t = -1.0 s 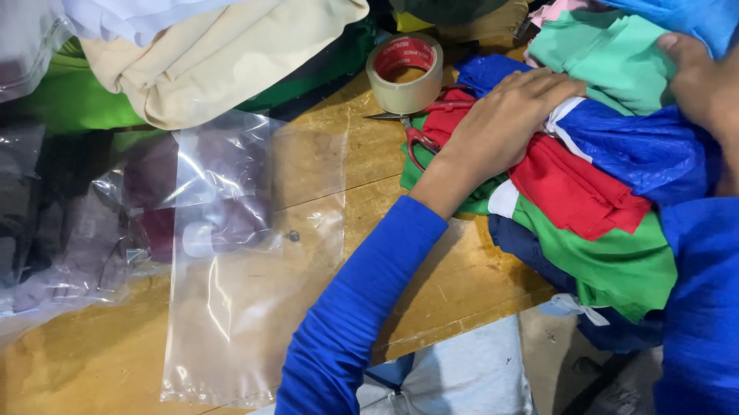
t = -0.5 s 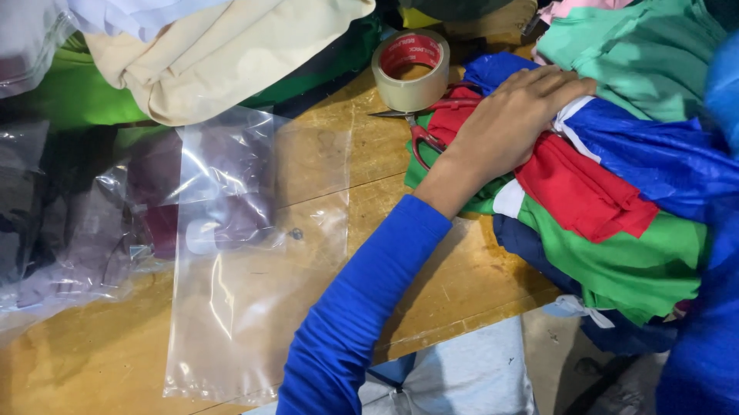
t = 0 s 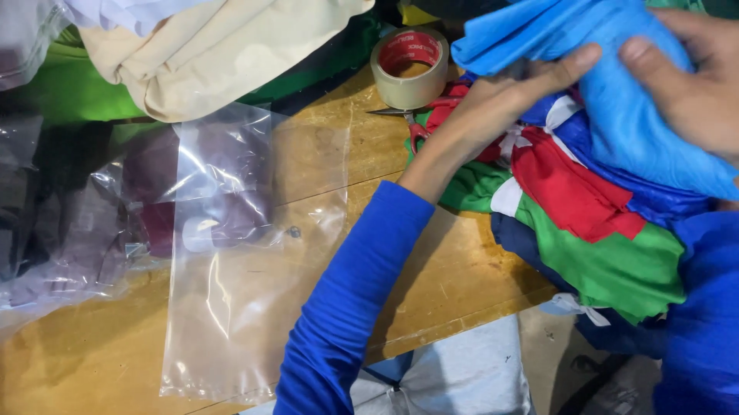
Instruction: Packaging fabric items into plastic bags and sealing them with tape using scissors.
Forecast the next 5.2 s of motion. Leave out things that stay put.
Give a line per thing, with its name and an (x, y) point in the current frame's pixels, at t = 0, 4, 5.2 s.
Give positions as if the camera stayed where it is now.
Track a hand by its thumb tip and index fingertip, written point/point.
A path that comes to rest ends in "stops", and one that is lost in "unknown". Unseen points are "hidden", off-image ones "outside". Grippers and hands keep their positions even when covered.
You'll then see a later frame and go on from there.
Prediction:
mint green fabric bundle: hidden (511, 83) (365, 129)
light blue fabric bundle: (624, 81) (507, 65) (507, 65)
left hand: (590, 57)/(590, 7) outside (349, 63)/(339, 80)
right hand: (627, 41)/(619, 17) (610, 164)/(615, 99) (338, 139)/(367, 95)

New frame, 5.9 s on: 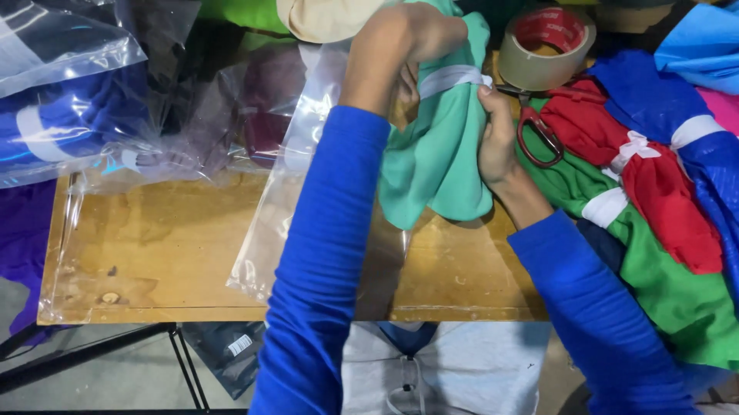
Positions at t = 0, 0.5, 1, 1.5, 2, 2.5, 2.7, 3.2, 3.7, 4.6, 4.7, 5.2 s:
mint green fabric bundle: (441, 115) (424, 125) (433, 133) (497, 130) (488, 145) (485, 149) stops
empty clear plastic bag: (303, 190) (303, 190) (303, 190) (361, 217) (353, 204) (356, 200) (359, 193) (374, 187) (379, 130) (336, 151) (334, 152) (334, 165)
left hand: (457, 40)/(421, 85) (410, 81)/(418, 84) (432, 98)/(428, 83) (412, 148)/(418, 129) (415, 156)/(417, 97) (386, 92)/(409, 80) (362, 79)/(391, 70) (346, 59)/(334, 12) (341, 47)/outside (287, 92)/(281, 48) (309, 107)/(276, 38) (416, 136)/(419, 130)
right hand: (482, 87)/(459, 96) (473, 82)/(457, 65) (437, 118)/(446, 65) (488, 119)/(510, 29) (466, 111)/(514, 51) (434, 139)/(462, 68) (430, 144)/(454, 71) (461, 108)/(461, 114) (493, 94)/(489, 104) (469, 99)/(467, 103) (450, 115)/(472, 87) (461, 149)/(510, 60)

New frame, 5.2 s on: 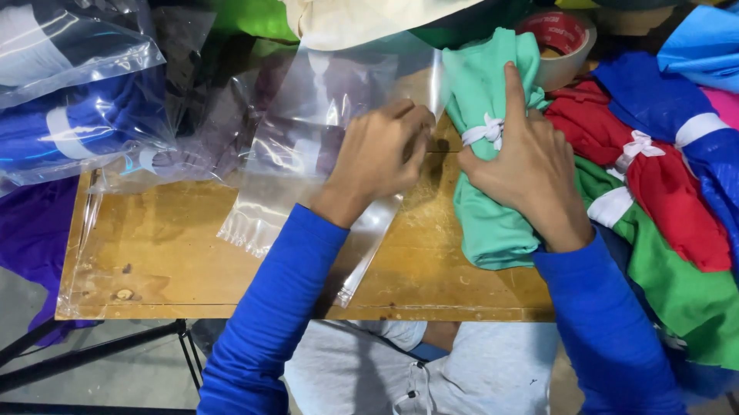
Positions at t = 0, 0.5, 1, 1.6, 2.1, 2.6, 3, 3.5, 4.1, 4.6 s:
mint green fabric bundle: (493, 150) (516, 121) (562, 123) (542, 130) stops
empty clear plastic bag: (341, 167) (347, 172) (358, 170) (375, 164) (388, 154) (472, 78) (464, 55) (450, 58) (535, 87) (523, 93)
left hand: (421, 136)/(424, 130) (439, 170)/(437, 163) (354, 109)/(323, 41) (350, 79)/(390, 76) (353, 65)/(361, 45) (329, 52)/(260, 7) (290, 35)/(259, 32) (279, 42)/(291, 41) (382, 108)/(389, 95) (392, 142)/(388, 83)
right hand: (465, 149)/(514, 61) (494, 117)/(591, 29) (539, 111)/(632, 12) (462, 123)/(540, 23) (525, 86)/(517, 81) (651, 67)/(631, 65) (602, 87)/(622, 84) (549, 80)/(535, 61) (613, 83)/(635, 31) (576, 87)/(586, 45)

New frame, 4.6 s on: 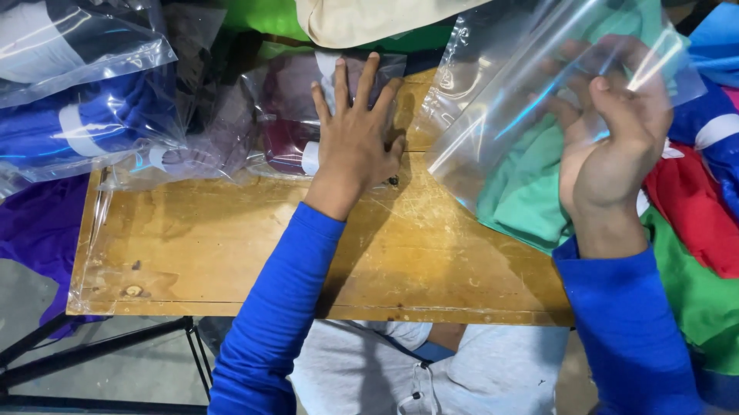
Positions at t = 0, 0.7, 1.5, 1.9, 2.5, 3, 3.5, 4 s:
empty clear plastic bag: (537, 92) (524, 103) (518, 94) stops
bagged maroon fabric: (321, 115) (322, 117) (307, 191) (292, 240) (283, 223) (265, 231) (263, 235) (274, 233)
left hand: (401, 141)/(398, 81) (392, 141)/(398, 80) (389, 218)/(387, 164) (371, 262)/(374, 209) (311, 296)/(342, 230) (289, 268)/(296, 239) (315, 252)/(294, 198) (272, 296)/(316, 215)
right hand: (592, 85)/(603, 43) (611, 100)/(641, 34) (605, 98)/(627, 37) (606, 100)/(622, 40) (601, 105)/(621, 38) (601, 108)/(617, 43) (601, 109)/(615, 46) (603, 103)/(611, 46)

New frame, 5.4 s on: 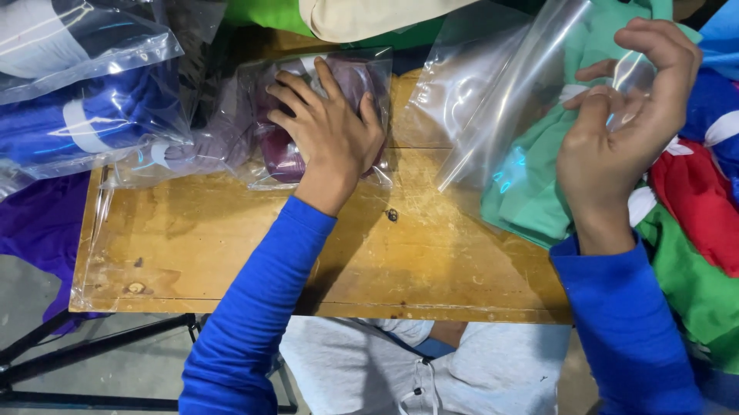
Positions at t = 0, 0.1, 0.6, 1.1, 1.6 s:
bagged maroon fabric: (321, 119) (321, 119) (323, 141) (314, 218) (231, 250)
left hand: (367, 99)/(314, 61) (367, 99)/(314, 62) (373, 125)/(322, 82) (354, 251)/(350, 184) (209, 304)/(270, 268)

